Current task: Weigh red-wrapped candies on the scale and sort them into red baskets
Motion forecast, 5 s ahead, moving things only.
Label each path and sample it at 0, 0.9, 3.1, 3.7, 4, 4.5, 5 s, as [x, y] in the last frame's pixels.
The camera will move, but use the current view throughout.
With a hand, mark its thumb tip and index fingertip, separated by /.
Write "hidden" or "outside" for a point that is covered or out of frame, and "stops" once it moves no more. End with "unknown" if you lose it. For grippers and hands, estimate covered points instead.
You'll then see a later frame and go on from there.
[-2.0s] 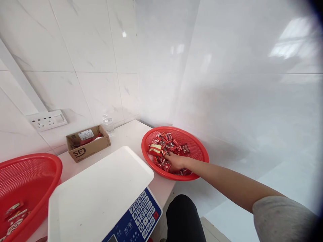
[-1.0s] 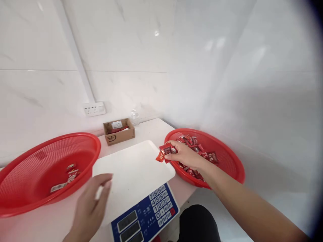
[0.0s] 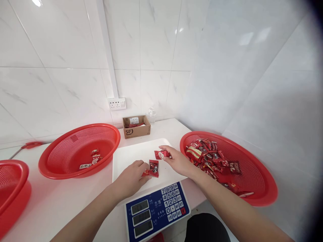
red candy with dark picture: [154, 168] [152, 177] [157, 163] [149, 155] stops
left hand: [150, 175]/[151, 173] [155, 175]/[155, 161] [160, 187]/[165, 167] [156, 170]/[153, 154] unknown
right hand: [164, 156]/[158, 147] [166, 175]/[158, 165] [223, 189]/[217, 184] [226, 188]/[219, 187] [219, 179]/[215, 177] [217, 170]/[218, 173] [215, 156]/[213, 154]

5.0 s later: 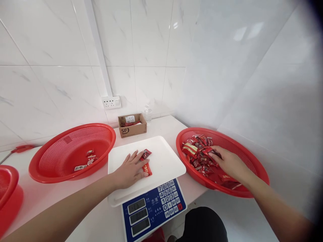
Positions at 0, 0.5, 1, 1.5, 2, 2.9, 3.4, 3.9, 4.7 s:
red candy with white round logo: hidden [148, 162] [153, 162] [155, 160] hidden hidden hidden hidden hidden
red candy with dark picture: [145, 155] [147, 154] [148, 155] [149, 157] [150, 159] [153, 162] [150, 159] [149, 157] [149, 156]
left hand: [149, 173]/[149, 160] [150, 172]/[147, 153] [158, 168]/[154, 149] [153, 153]/[156, 151] [146, 150]/[152, 152] [159, 170]/[162, 159] [155, 168]/[153, 150] [155, 163]/[150, 145] [156, 160]/[149, 146]
right hand: [210, 152]/[208, 150] [163, 163]/[157, 150] [197, 165]/[194, 156] [199, 168]/[195, 160] [199, 169]/[196, 161] [217, 163]/[214, 161] [213, 168]/[211, 162] stops

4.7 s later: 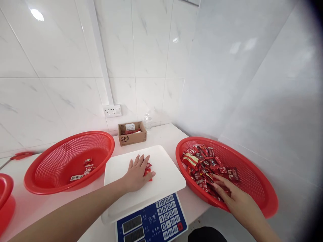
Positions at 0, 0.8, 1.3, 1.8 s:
red candy with white round logo: hidden [140, 179] [143, 196] [148, 180]
red candy with dark picture: [148, 167] [141, 164] [146, 168] [151, 172]
left hand: [154, 171]/[148, 156] [141, 166]/[145, 162] [151, 193]/[156, 175] [154, 183]/[155, 162]

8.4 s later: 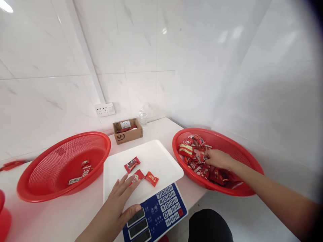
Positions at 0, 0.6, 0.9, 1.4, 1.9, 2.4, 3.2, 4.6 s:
orange-red candy with yellow lettering: [152, 179] [152, 179] [152, 179] [152, 179] [152, 179] [149, 181] [151, 173] [147, 174]
red candy with white round logo: [137, 177] [137, 177] [137, 177] [138, 186] [140, 182] [144, 186] hidden [137, 182]
red candy with dark picture: [132, 165] [132, 165] [132, 165] hidden hidden hidden hidden [140, 165]
red and black candy: hidden [154, 158] [144, 165] [148, 161] stops
maroon and white candy packet: hidden [164, 166] [160, 164] [160, 165] [161, 176] [163, 168] [158, 163] [157, 164]
left hand: [137, 203]/[141, 179] [140, 204]/[142, 181] [136, 202]/[139, 180] [144, 178]/[148, 170] [145, 184]/[142, 160] [152, 182]/[146, 157] [154, 174]/[151, 155] [141, 179]/[143, 154]
right hand: [207, 160]/[207, 160] [157, 163]/[155, 158] [153, 158]/[153, 157] [160, 163]/[157, 163] [160, 172]/[158, 176] [163, 165]/[161, 168] [160, 163]/[155, 162] [163, 165]/[157, 163]

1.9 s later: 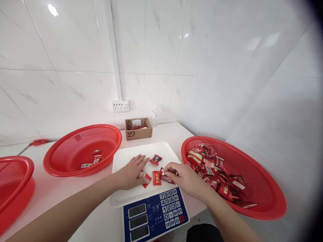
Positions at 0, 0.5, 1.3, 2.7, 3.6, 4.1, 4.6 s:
orange-red candy with yellow lettering: [157, 178] [155, 179] [156, 173] [152, 171] stops
maroon and white candy packet: [168, 176] [170, 169] [165, 164] [163, 164] [159, 150] stops
left hand: [150, 181]/[150, 158] [158, 181]/[154, 155] [160, 173]/[158, 155] [147, 175]/[151, 152] [148, 169]/[143, 149] [145, 179]/[149, 153] [153, 168]/[151, 149]
right hand: [167, 172]/[164, 176] [171, 166]/[168, 169] [167, 164]/[162, 162] [170, 166]/[164, 164] [161, 153]/[160, 151] [162, 154]/[161, 153] [162, 151]/[161, 150]

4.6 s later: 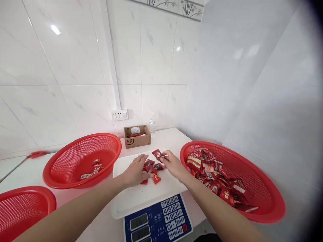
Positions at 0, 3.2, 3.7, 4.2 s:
red candy with white round logo: [144, 180] [144, 173] stops
maroon and white candy packet: [159, 155] hidden hidden [212, 176]
red plastic basket: [83, 160] [88, 153] [95, 149] [95, 150]
left hand: [153, 174]/[150, 155] [106, 167]/[111, 156] [111, 163]/[116, 154] [147, 172]/[148, 156]

